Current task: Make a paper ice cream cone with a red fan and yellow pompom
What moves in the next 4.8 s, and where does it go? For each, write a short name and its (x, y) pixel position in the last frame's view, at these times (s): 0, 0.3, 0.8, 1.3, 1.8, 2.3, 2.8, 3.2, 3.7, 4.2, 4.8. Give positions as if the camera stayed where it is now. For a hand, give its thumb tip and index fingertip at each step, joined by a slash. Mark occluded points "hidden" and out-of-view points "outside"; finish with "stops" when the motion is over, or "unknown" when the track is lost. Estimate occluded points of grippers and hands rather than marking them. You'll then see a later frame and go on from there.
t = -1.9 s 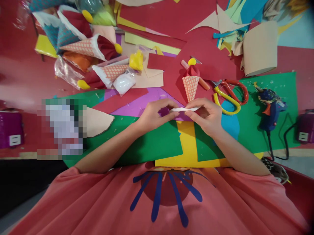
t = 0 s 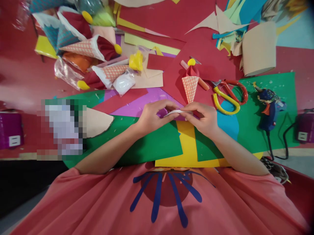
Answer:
white clay strip: (176, 112) (178, 111) (180, 111) (181, 112) (181, 113) (182, 113) (181, 113) (180, 101) (171, 98) (158, 92) (134, 93)
left hand: (180, 115)/(178, 109) (179, 114)/(176, 111) (178, 114)/(176, 111) (179, 115)/(176, 111) (179, 117)/(177, 111) (180, 117)/(178, 112) (179, 116)/(178, 112) (170, 102)/(170, 98) (166, 97)/(164, 96) (147, 83)/(150, 81) (119, 70)/(124, 71)
right hand: (180, 114)/(179, 112) (180, 117)/(178, 106) (180, 117)/(179, 107) (180, 117)/(178, 107) (180, 118)/(179, 111) (180, 118)/(179, 111) (178, 118)/(178, 111) (191, 101)/(185, 97) (193, 94)/(196, 89) (190, 95)/(195, 81) (187, 96)/(191, 79)

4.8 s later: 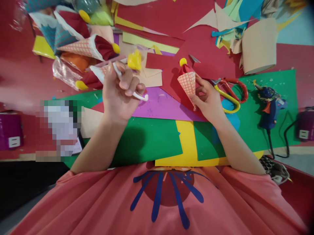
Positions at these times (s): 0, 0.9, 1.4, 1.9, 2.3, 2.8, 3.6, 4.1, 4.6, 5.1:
white clay strip: (132, 93) (162, 102) (163, 102) (159, 103) (152, 105) (166, 105) (174, 107) (176, 109) (172, 105) (176, 107)
paper cone with red fan and yellow pompom: (187, 81) (181, 105) (180, 106) (180, 106) (180, 106) (181, 107) (179, 110) (179, 111) (182, 108) (181, 109)
left hand: (117, 69)/(122, 71) (172, 105)/(169, 100) (170, 104)/(170, 101) (170, 102)/(166, 104) (168, 101)/(166, 105) (173, 107)/(176, 104) (173, 108)/(176, 106) (176, 111)/(176, 108) (174, 109)/(176, 102) (173, 108)/(173, 105)
right hand: (186, 95)/(191, 78) (177, 125)/(176, 92) (177, 125)/(177, 88) (177, 125)/(176, 88) (177, 125)/(176, 89) (178, 123)/(174, 93) (174, 116)/(174, 95) (177, 109)/(173, 93) (180, 104)/(179, 93) (185, 106)/(181, 95)

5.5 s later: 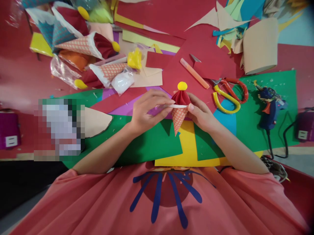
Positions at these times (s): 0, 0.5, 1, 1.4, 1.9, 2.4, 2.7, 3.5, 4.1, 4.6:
left hand: (172, 107)/(174, 104) (173, 109)/(173, 105) (174, 111)/(171, 98) (176, 112)/(173, 105) (173, 107)/(170, 106) (176, 114)/(174, 108) (177, 113)/(174, 110) (176, 112)/(173, 109) (175, 111)/(174, 108) (177, 112)/(176, 107)
right hand: (187, 103)/(175, 96) (184, 104)/(174, 97) (178, 116)/(179, 96) (183, 114)/(180, 94) (183, 112)/(180, 92) (184, 107)/(177, 97) (182, 110)/(177, 97) (183, 109)/(176, 97) (186, 106)/(180, 95) (181, 109)/(179, 95)

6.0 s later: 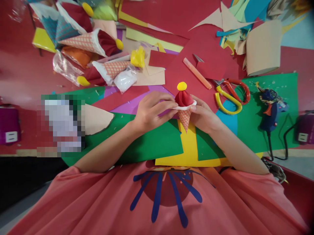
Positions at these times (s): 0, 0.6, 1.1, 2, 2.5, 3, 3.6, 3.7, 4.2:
white clay strip: (184, 108) (183, 107) (182, 107) (188, 104) (169, 98) (173, 104) stops
paper cone with red fan and yellow pompom: (184, 109) (183, 108) (183, 107) (183, 107) (175, 106) (178, 113) stops
left hand: (178, 110)/(176, 107) (179, 110)/(176, 107) (178, 110)/(175, 106) (181, 116)/(180, 88) (177, 101)/(175, 92) (183, 107)/(178, 100) (185, 108)/(177, 104) (186, 109)/(176, 104) (187, 112)/(179, 105)
right hand: (187, 106)/(183, 99) (186, 105)/(180, 95) (187, 104)/(181, 98) (191, 97)/(184, 106) (189, 105)/(187, 97) (186, 110)/(183, 108) stops

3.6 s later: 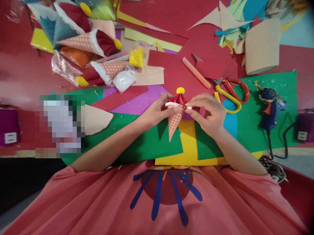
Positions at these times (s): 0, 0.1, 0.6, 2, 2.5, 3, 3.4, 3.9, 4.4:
white clay strip: (172, 104) (172, 104) (173, 106) (178, 109) (179, 105) (180, 110) (179, 109) stops
left hand: (184, 107)/(176, 103) (185, 108)/(176, 104) (186, 111)/(178, 104) (183, 103)/(181, 105) (174, 97)/(183, 106) (179, 101)/(182, 108) (179, 103)/(183, 107) (180, 103)/(185, 107) (174, 94)/(184, 109)
right hand: (185, 110)/(183, 108) (185, 111)/(182, 109) (186, 109)/(182, 108) (180, 111)/(180, 111) (188, 109)/(186, 102) (182, 112)/(183, 109) (185, 113)/(182, 109) stops

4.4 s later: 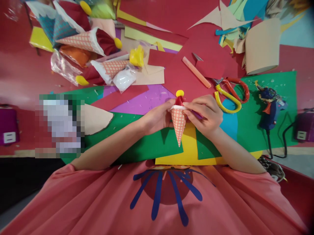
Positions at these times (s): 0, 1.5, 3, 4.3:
paper cone with red fan and yellow pompom: (179, 116) (181, 108) (179, 108) (177, 107)
left hand: (174, 94)/(184, 108) (179, 115)/(173, 90) (177, 106)/(178, 104) (177, 106)/(177, 102)
right hand: (184, 110)/(182, 106) (181, 111)/(176, 94) (185, 103)/(177, 95) (183, 99)/(179, 97)

